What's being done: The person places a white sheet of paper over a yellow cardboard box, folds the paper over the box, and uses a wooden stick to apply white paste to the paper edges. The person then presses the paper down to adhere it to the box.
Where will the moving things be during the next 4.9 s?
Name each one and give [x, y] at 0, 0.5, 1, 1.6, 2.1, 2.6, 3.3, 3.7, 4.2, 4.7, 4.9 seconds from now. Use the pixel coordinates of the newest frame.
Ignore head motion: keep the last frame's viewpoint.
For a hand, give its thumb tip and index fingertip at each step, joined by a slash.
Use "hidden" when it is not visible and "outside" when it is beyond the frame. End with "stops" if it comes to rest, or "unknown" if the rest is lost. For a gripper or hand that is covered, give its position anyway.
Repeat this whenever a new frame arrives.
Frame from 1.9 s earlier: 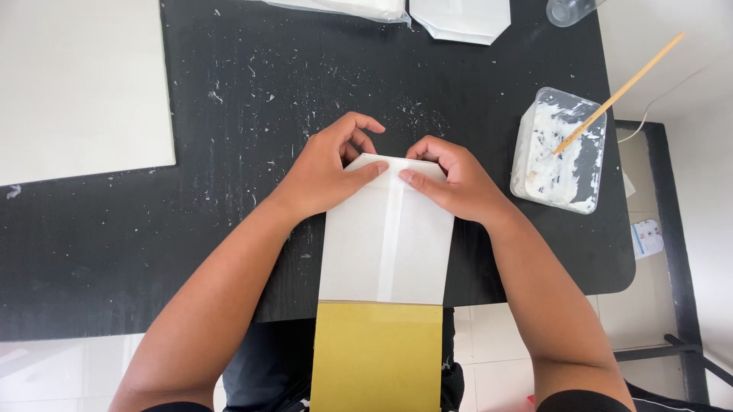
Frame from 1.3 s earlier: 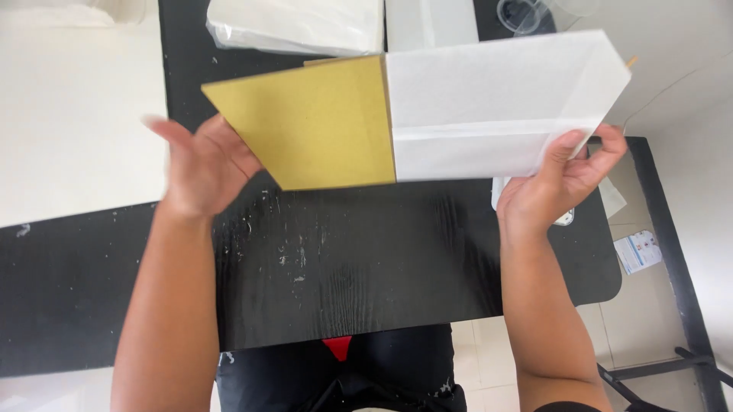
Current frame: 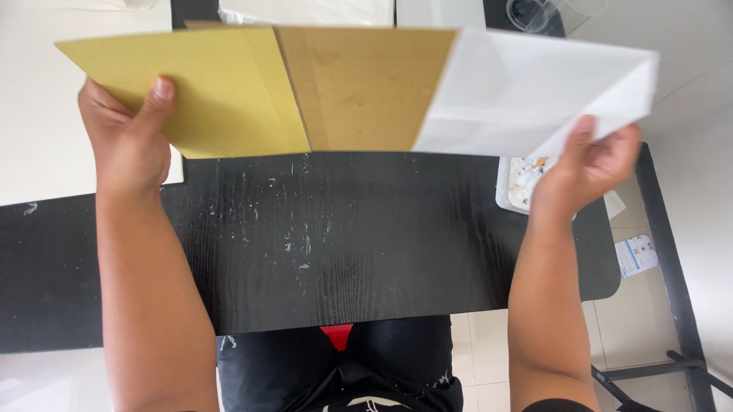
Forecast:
folded white paper bag: [538, 94] [522, 54] [482, 3] [442, 12] [444, 16] stops
yellow cardboard template: [292, 90] [232, 23] [248, 13] [268, 16] [280, 22] [333, 26] [377, 189] [366, 191] stops
white sheet of paper: [57, 103] [57, 103] [57, 103] [57, 103] [57, 103] [57, 103] [57, 103] [57, 103] [57, 103] [57, 103] [26, 82]
left hand: [167, 82]/[150, 45] [98, 57]/[101, 57] [101, 56]/[105, 48] [135, 61]/[133, 46] [153, 64]/[149, 52] [218, 85]/[226, 59] [202, 88]/[263, 88] [313, 150]/[313, 128] [322, 169]/[321, 135] [166, 184]/[140, 133] [150, 183]/[145, 155]
right hand: [588, 119]/[597, 118] [534, 94]/[584, 68] [483, 28]/[526, 19] [437, 55]/[450, 55] [444, 60]/[448, 60] [397, 51]/[394, 29] [399, 162]/[420, 146] [387, 164]/[402, 129] [385, 166]/[389, 136] [403, 242]/[399, 209] [410, 237]/[405, 207]

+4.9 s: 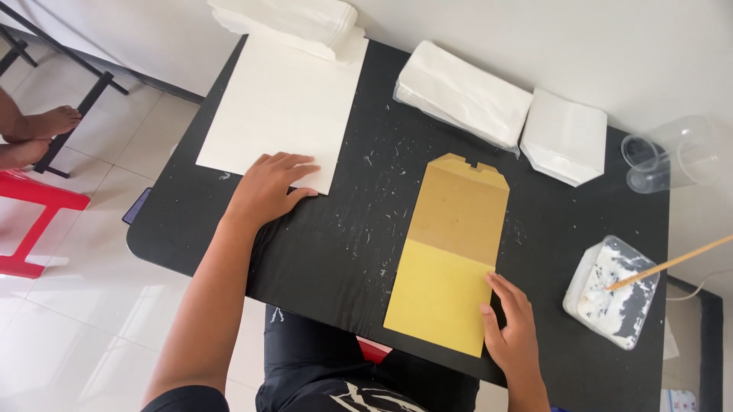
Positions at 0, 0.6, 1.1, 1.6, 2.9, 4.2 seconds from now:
white sheet of paper: [286, 109] [286, 108] [281, 104] [281, 104] [261, 123] [508, 304]
left hand: [314, 190]/[318, 169] [317, 169]/[324, 147] [319, 174]/[316, 157] [298, 173]/[315, 158] [217, 144]/[204, 124] [415, 225]/[406, 240]
right hand: [484, 305]/[486, 278] [485, 303]/[487, 278] [485, 237]/[484, 224] [334, 75]/[325, 67] [341, 35]/[313, 51] [591, 352]/[593, 335]

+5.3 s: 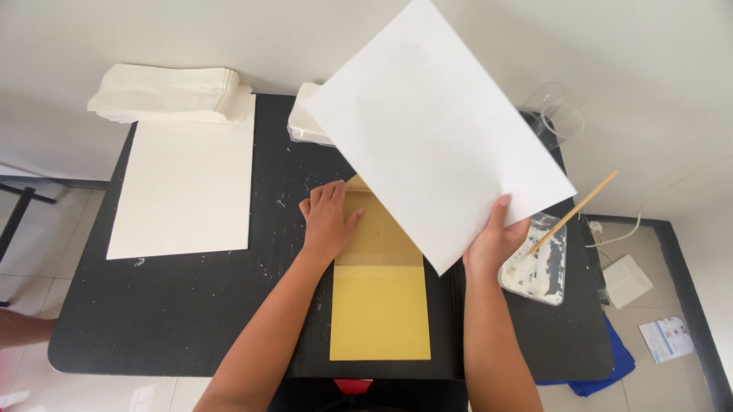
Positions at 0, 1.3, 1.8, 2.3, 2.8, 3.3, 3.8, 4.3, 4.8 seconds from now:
yellow cardboard template: [379, 268] [343, 283] [356, 274] [362, 280] [363, 281] [362, 275] stops
white sheet of paper: [435, 137] [411, 216] [405, 223] [408, 222] [367, 175] stops
left hand: [358, 212]/[348, 187] [301, 177]/[313, 179] [318, 188]/[330, 189] [333, 195]/[337, 192] [337, 197]/[339, 193] [337, 192]/[339, 189] [340, 192]/[340, 188] [342, 192]/[342, 190] [341, 194]/[342, 194]
right hand: [502, 191]/[514, 184] [446, 203]/[472, 182] [418, 218]/[423, 202] [418, 219]/[417, 198] [418, 219]/[418, 198] [418, 220]/[418, 199] [420, 223]/[421, 200] stops

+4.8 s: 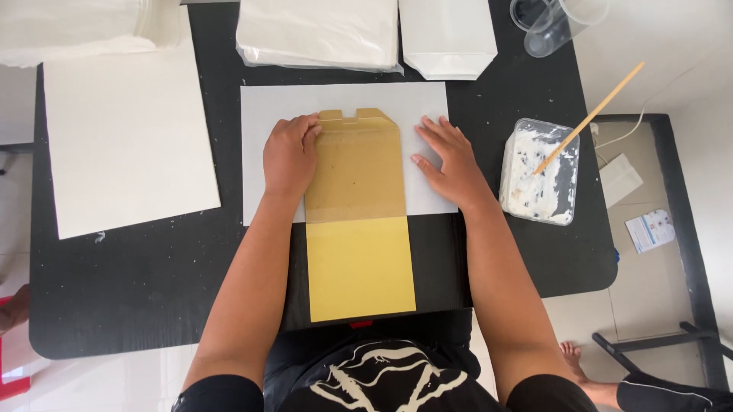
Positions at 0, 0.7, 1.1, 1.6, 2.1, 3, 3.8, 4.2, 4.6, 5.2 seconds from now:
white sheet of paper: [347, 101] [347, 101] [347, 101] [347, 101] [347, 101] [408, 146] [367, 146] [372, 143] [371, 145] [369, 190]
left hand: [317, 127]/[318, 127] [317, 128]/[317, 126] [317, 129]/[319, 126] [318, 130]/[319, 125] [366, 167]/[360, 139] [368, 169]/[357, 131] [357, 150]/[347, 112] [352, 163]/[350, 132] [349, 166]/[350, 134] [414, 139]/[399, 104]
right hand: [413, 157]/[414, 129] [413, 158]/[415, 131] [413, 158]/[415, 131] [413, 158]/[415, 131] [413, 158]/[414, 130] [431, 152]/[451, 113] [368, 164]/[359, 123] [373, 217]/[383, 175] [371, 229]/[392, 191] [370, 227]/[391, 191]

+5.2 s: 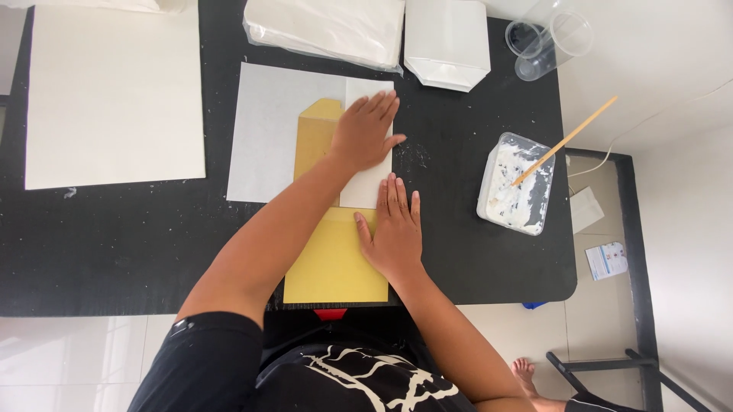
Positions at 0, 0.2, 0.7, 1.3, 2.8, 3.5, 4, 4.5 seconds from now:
white sheet of paper: [357, 183] [362, 173] [368, 107] [369, 103] [352, 134] [353, 140] [350, 136] [349, 135]
left hand: [408, 137]/[397, 103] [412, 121]/[399, 84] [389, 163]/[399, 138] [395, 161]/[409, 142] [350, 192]/[355, 175] [287, 134]/[261, 104] [272, 126]/[226, 101] [283, 128]/[281, 131]
right hand: [357, 216]/[381, 184] [358, 216]/[381, 184] [357, 213]/[382, 183] [358, 215]/[382, 183] [356, 131]/[370, 101] [350, 136]/[365, 107] stops

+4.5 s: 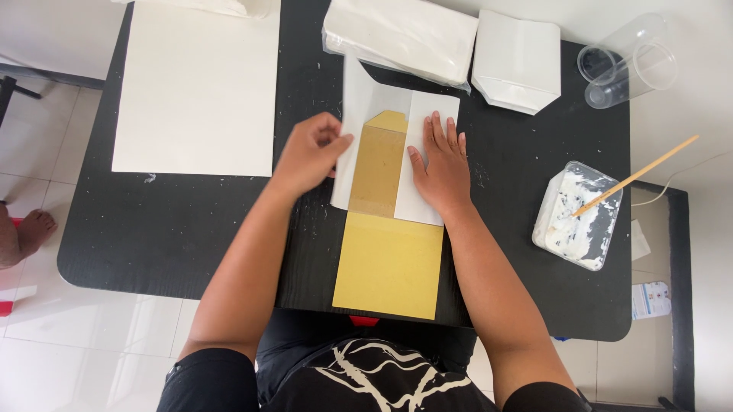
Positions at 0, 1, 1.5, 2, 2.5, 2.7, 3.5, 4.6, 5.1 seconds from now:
white sheet of paper: [409, 149] [410, 148] [411, 150] [415, 129] [421, 143] [423, 144] [423, 144] [426, 140] [409, 155]
left hand: [350, 138]/[347, 140] [397, 180]/[409, 165] [413, 181]/[408, 143] [414, 191]/[406, 154] [413, 183]/[409, 141] [409, 180]/[406, 138] [413, 182]/[410, 137] [408, 185]/[404, 151] [417, 185]/[411, 143]
right hand: [411, 146]/[426, 121] [421, 146]/[426, 120] [423, 146]/[426, 119] [360, 149]/[369, 123] [338, 119]/[368, 99] [343, 98]/[370, 77] [336, 112]/[369, 89] [345, 89]/[371, 80] [470, 137]/[465, 125]

